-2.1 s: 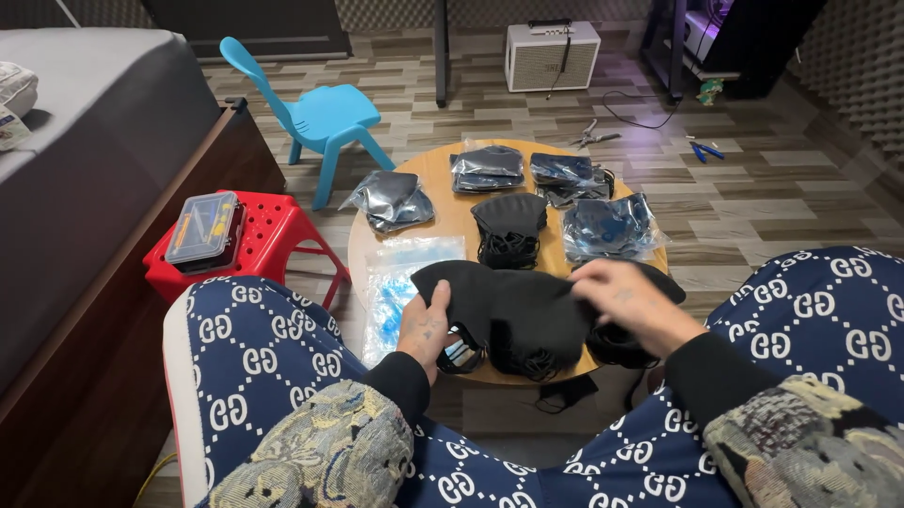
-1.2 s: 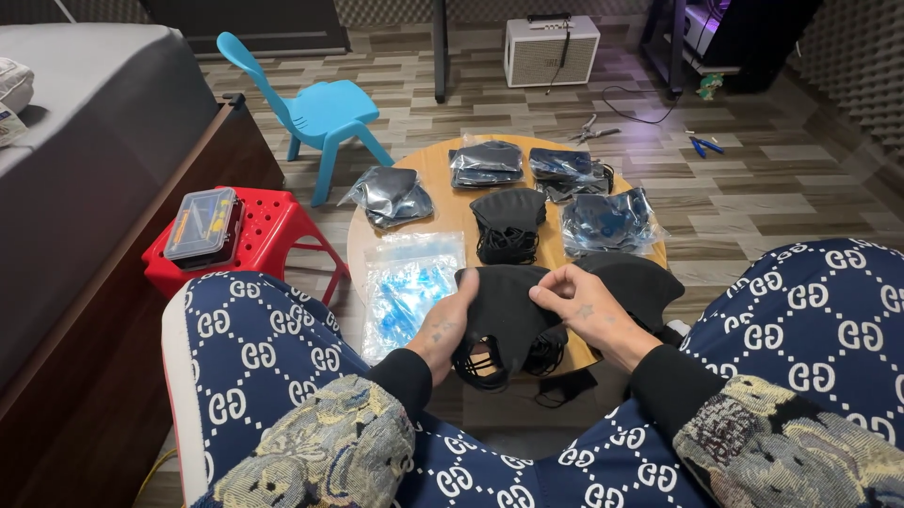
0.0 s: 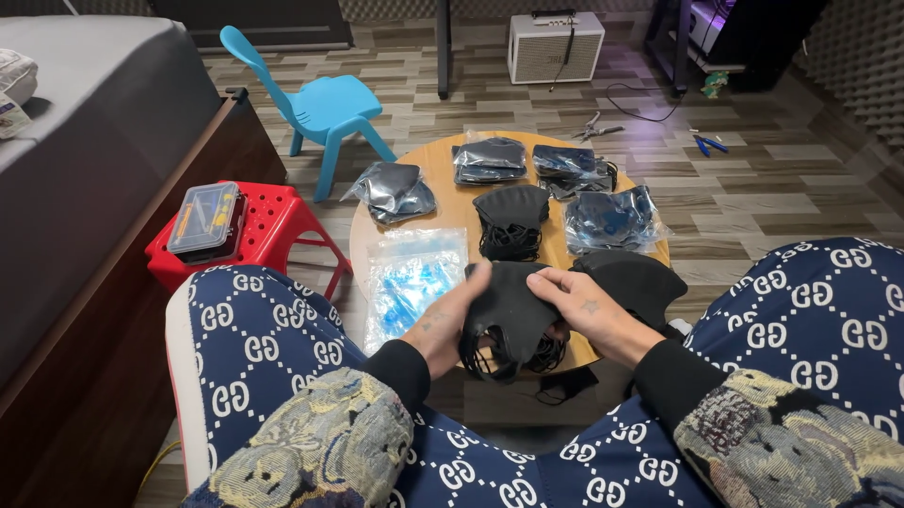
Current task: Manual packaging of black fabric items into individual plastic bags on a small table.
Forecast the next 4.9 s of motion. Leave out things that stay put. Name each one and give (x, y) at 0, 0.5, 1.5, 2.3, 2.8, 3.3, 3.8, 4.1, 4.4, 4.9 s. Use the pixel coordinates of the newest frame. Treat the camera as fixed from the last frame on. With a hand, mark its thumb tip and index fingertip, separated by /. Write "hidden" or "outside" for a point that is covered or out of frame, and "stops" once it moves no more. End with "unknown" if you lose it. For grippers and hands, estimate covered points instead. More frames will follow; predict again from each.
stack of black fabric masks: (508, 316) (470, 310) (470, 310) (502, 319) (507, 317) (515, 314) (512, 317) (506, 321) (467, 311) (461, 306)
left hand: (491, 255)/(506, 265) (462, 280)/(455, 288) (461, 275)/(454, 285) (502, 271)/(496, 280) (501, 253)/(499, 280) (467, 252)/(487, 249) (466, 250)/(492, 251) (508, 275)/(512, 295) (458, 277)/(453, 292) (447, 280)/(442, 291)
right hand: (528, 280)/(519, 295) (533, 302)/(532, 302) (570, 278)/(572, 257) (538, 292)/(545, 292) (536, 290)/(544, 282) (533, 281)/(522, 303) (532, 282)/(521, 307) (517, 279)/(517, 297) (529, 290)/(528, 296) (532, 315)/(529, 307)

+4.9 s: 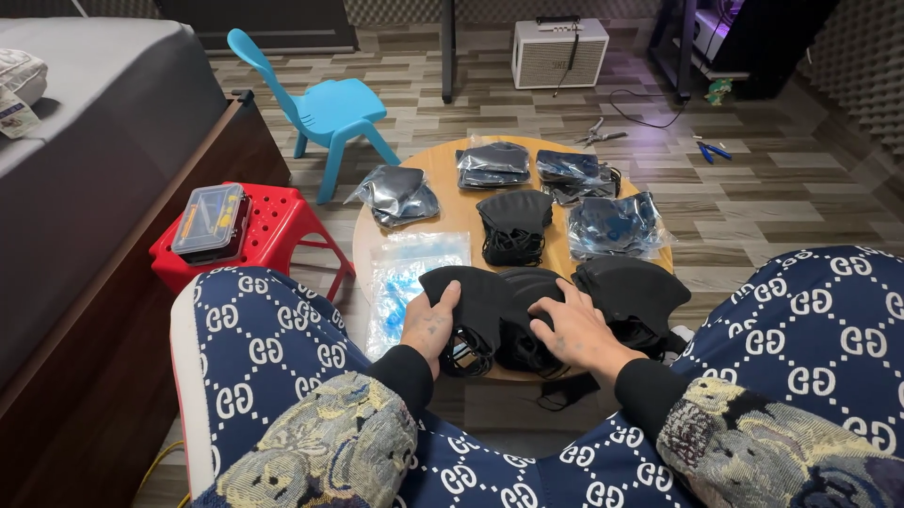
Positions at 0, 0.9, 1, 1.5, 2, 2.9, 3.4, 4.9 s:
stack of black fabric masks: (465, 310) (468, 314) (467, 315) (471, 313) (483, 317) (513, 325) (515, 315) (480, 317)
black fabric mask: (528, 299) (528, 299) (528, 299) (546, 290) (529, 309) (518, 311) hidden hidden
left hand: (450, 284)/(446, 295) (453, 286)/(446, 299) (455, 286)/(449, 298) (459, 283)/(451, 296) (484, 272)/(478, 288) (510, 271)/(513, 299) (472, 249)/(496, 247) (468, 289)/(455, 296)
right hand: (535, 320)/(533, 312) (556, 303)/(557, 280) (559, 297)/(557, 271) (568, 267)/(568, 257) (556, 280)/(545, 276) (534, 290)/(538, 287) (532, 274)/(528, 310) (552, 312)/(565, 280)

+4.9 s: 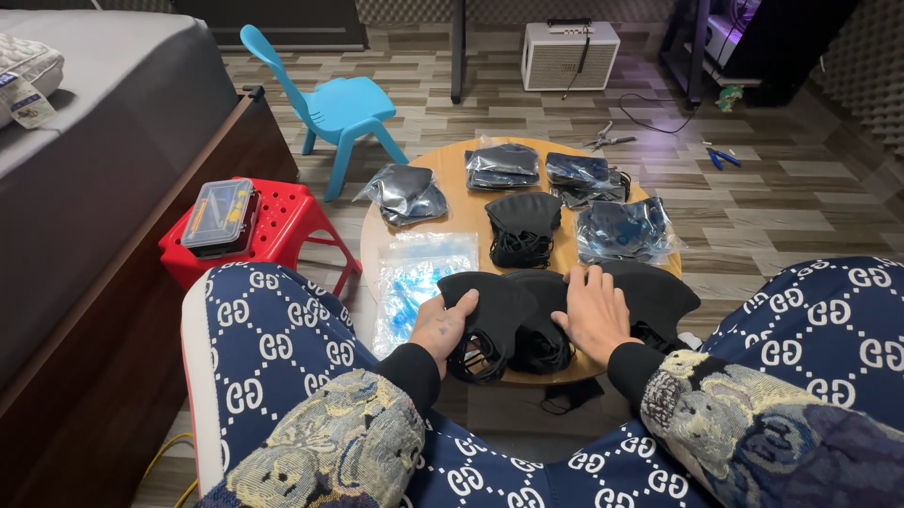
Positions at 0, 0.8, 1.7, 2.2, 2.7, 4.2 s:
stack of black fabric masks: (486, 317) (485, 318) (515, 328) (518, 325) (524, 321) (555, 313)
black fabric mask: (547, 299) (552, 282) (523, 311) (524, 309) hidden hidden
left hand: (475, 289)/(460, 296) (472, 287)/(457, 295) (521, 281)/(513, 292) (517, 276)/(507, 294) (481, 257)/(504, 255) (441, 298)/(410, 288)
right hand: (558, 314)/(571, 283) (582, 264)/(580, 258) (546, 302)/(556, 302) (549, 291)/(560, 286) (547, 284)/(533, 308) (549, 292)/(552, 301)

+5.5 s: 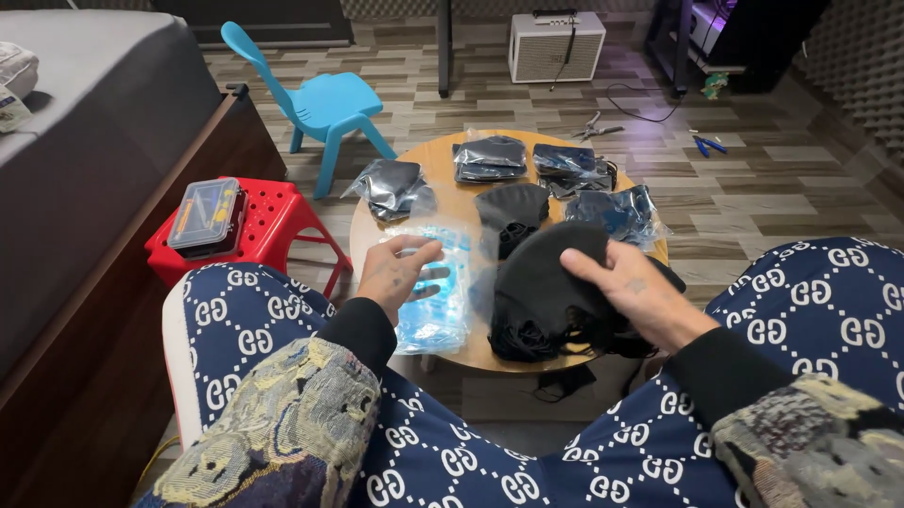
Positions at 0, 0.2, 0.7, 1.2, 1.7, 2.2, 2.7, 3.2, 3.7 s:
stack of black fabric masks: (551, 285) (576, 256) (574, 237) (568, 256) (549, 306) (528, 320) (512, 297) (498, 278) (508, 258)
clear plastic bag: (459, 268) (494, 277) (508, 281) (511, 303) (489, 333) (510, 320) (512, 294) (500, 273) (511, 247)
left hand: (446, 243)/(438, 245) (473, 256)/(457, 260) (493, 280)/(477, 272) (501, 293)/(488, 285) (523, 294)/(507, 274) (522, 272)/(500, 241) (514, 274)/(499, 272) (498, 251)/(484, 263) (471, 240)/(470, 242)
right hand: (557, 250)/(560, 258) (575, 219)/(576, 226) (573, 212)/(575, 203) (551, 240)/(554, 240) (536, 308)/(537, 302) (543, 313)/(555, 316) (528, 280)/(532, 292) (545, 266)/(539, 280) (539, 298)/(545, 312)

